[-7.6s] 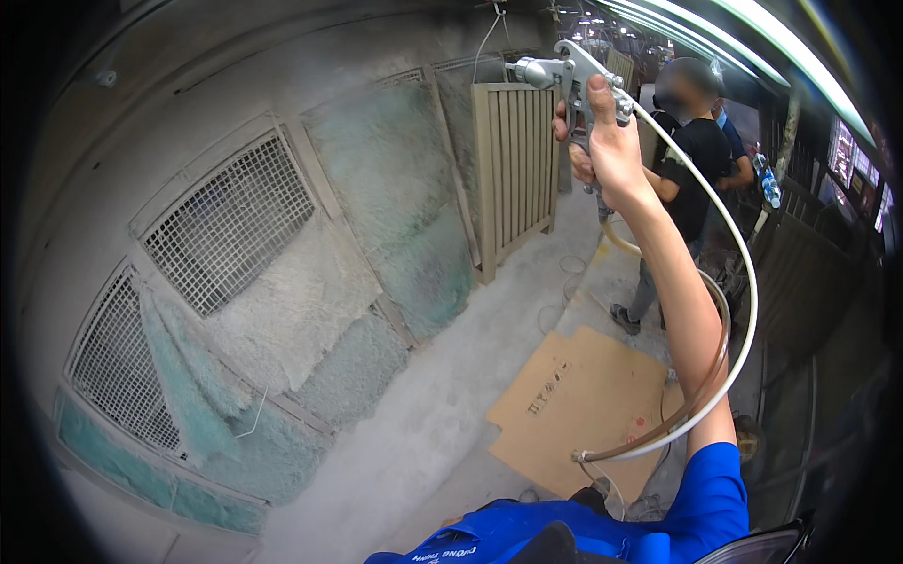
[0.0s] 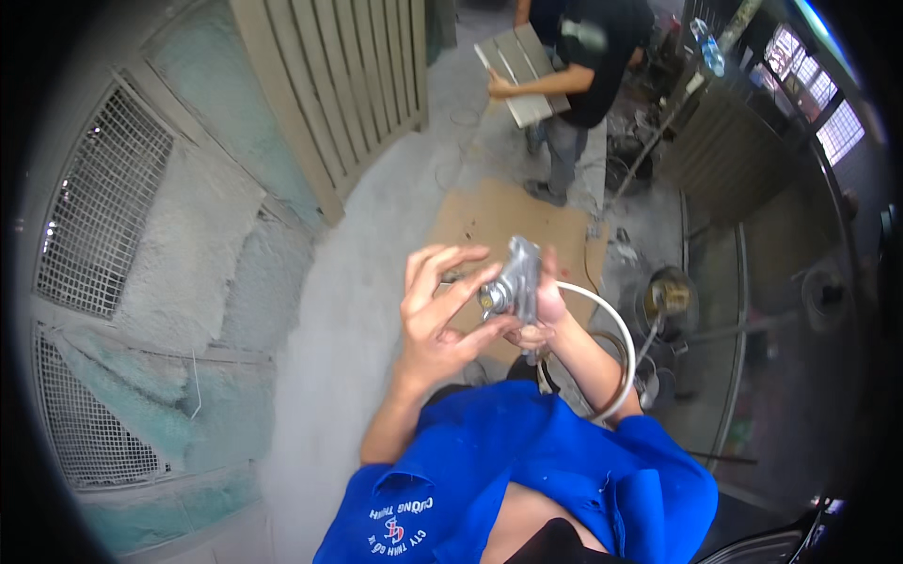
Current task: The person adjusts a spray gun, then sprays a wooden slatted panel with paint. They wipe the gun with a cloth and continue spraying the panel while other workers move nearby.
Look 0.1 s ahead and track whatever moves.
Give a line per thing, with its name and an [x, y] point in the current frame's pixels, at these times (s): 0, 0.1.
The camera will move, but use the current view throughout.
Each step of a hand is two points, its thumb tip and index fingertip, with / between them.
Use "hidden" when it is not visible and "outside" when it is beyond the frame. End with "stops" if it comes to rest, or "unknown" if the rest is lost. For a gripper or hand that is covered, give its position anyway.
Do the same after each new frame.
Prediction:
left hand: [500, 319]/[477, 267] [509, 332]/[495, 273]

